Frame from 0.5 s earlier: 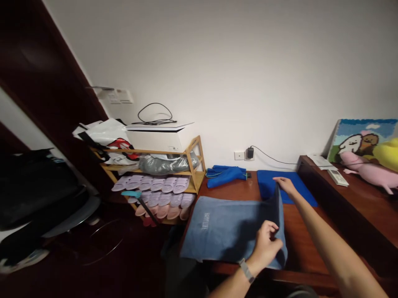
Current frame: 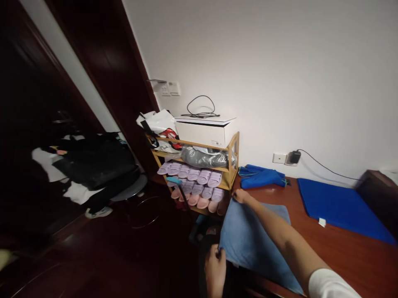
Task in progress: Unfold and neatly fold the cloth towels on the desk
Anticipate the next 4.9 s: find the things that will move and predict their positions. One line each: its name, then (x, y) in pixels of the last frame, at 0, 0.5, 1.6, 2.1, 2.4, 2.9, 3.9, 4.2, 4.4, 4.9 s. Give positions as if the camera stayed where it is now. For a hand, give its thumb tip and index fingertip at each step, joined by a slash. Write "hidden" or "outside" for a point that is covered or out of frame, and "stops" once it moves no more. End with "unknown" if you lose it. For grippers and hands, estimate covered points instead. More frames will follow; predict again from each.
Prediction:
grey-blue towel: (254, 240) (253, 239) (361, 268) outside outside (354, 281) (288, 241) (295, 251) (292, 252) (290, 242)
left hand: (221, 249)/(223, 249) (220, 250)/(222, 254) (249, 198)/(245, 195) (263, 198)/(257, 194) (270, 209)/(262, 211) (262, 186)/(258, 183) (257, 218)/(253, 210) (264, 224)/(264, 219) (267, 219)/(269, 210) (261, 221)/(259, 209)

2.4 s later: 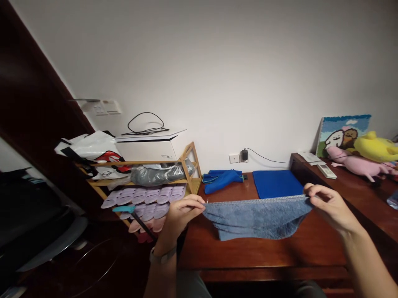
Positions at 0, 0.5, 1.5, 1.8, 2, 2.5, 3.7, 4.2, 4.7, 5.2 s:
grey-blue towel: (256, 218) (252, 237) (240, 230) (244, 236) (244, 238) (241, 230) stops
left hand: (203, 207)/(200, 211) (209, 189)/(208, 187) (220, 221)/(217, 214) (225, 223)/(226, 219) (229, 218)/(231, 209) (225, 221)/(223, 211) (220, 207)/(219, 199) (255, 213)/(255, 205) (219, 208)/(218, 201) (263, 226)/(263, 216)
right hand: (308, 199)/(310, 199) (271, 180)/(272, 180) (260, 229)/(257, 216) (262, 220)/(265, 211) (260, 221)/(265, 213) (257, 211)/(258, 203) (257, 211)/(257, 202) (258, 211)/(257, 202) (257, 209)/(257, 201) (264, 225)/(263, 215)

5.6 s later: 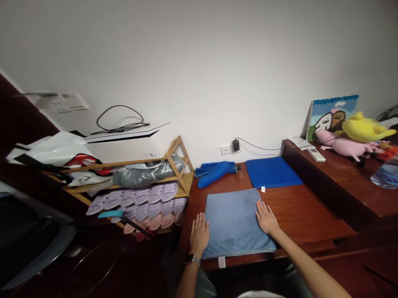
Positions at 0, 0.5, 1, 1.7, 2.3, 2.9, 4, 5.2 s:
grey-blue towel: (236, 222) (236, 222) (236, 222) (236, 222) (236, 222) (236, 222) (236, 222) (272, 225)
left hand: (207, 223)/(206, 212) (251, 232)/(249, 219) (212, 245)/(210, 229) (208, 249)/(205, 233) (240, 206)/(239, 197) (213, 201)/(210, 192) (205, 265)/(209, 258) (225, 200)/(226, 201)
right hand: (256, 212)/(257, 202) (256, 231)/(255, 218) (255, 234)/(255, 219) (257, 240)/(256, 225) (248, 200)/(249, 192) (248, 200)/(251, 191) (271, 257)/(260, 246) (335, 202)/(328, 194)

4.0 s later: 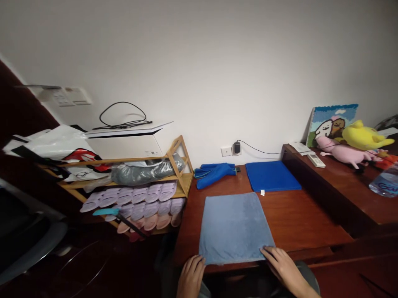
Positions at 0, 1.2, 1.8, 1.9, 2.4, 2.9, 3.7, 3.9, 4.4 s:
grey-blue towel: (235, 227) (273, 228) (276, 148) (276, 151) (270, 174) stops
bright blue towel: (215, 175) (215, 175) (215, 175) (215, 175) (215, 175) (215, 175) (215, 175) (214, 173) (224, 199)
left hand: (202, 267)/(206, 260) (227, 200)/(228, 202) (252, 144)/(251, 144) (253, 153)/(253, 153) (253, 189)/(257, 190) (248, 202)/(250, 195) (201, 211)/(204, 204) (201, 212)/(204, 204) (206, 212)/(209, 211)
right hand: (269, 261)/(259, 250) (337, 207)/(329, 198) (309, 138)/(307, 137) (307, 146)/(306, 145) (299, 189)/(296, 188) (299, 195)/(297, 187) (195, 184)/(197, 182) (197, 190)/(198, 188) (228, 224)/(226, 222)

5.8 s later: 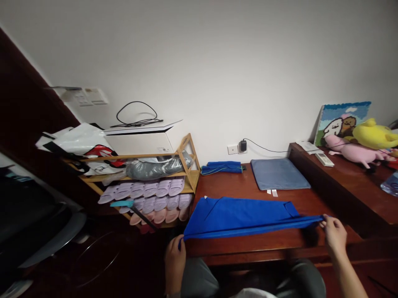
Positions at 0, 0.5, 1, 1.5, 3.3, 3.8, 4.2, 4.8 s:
bright blue towel: (246, 218) (257, 218) (250, 224) (251, 227) (246, 217) (259, 206) (261, 215) (253, 236)
left hand: (181, 241)/(184, 236) (177, 231)/(178, 225) (226, 231)/(229, 228) (246, 232)/(250, 231) (179, 175)/(178, 174) (254, 196)/(251, 188) (247, 190)/(249, 195) (252, 197)/(248, 201)

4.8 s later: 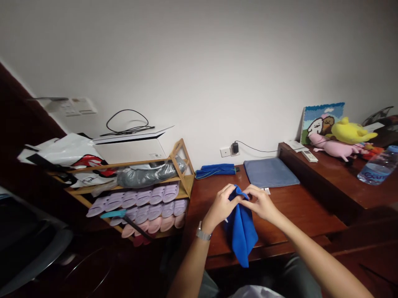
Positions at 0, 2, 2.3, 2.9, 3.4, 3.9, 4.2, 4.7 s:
bright blue towel: (242, 228) (233, 231) (243, 224) (247, 214) stops
left hand: (242, 194)/(239, 198) (138, 215)/(138, 212) (175, 197)/(177, 197) (200, 220)/(199, 210) (196, 246)/(198, 232) (198, 224)/(199, 216) (202, 210)/(201, 202) (202, 207)/(200, 200)
right hand: (239, 201)/(243, 200) (333, 201)/(330, 197) (298, 180)/(298, 181) (284, 210)/(284, 201) (292, 219)/(291, 208) (282, 203)/(281, 196) (280, 199)/(280, 191) (283, 196)/(284, 190)

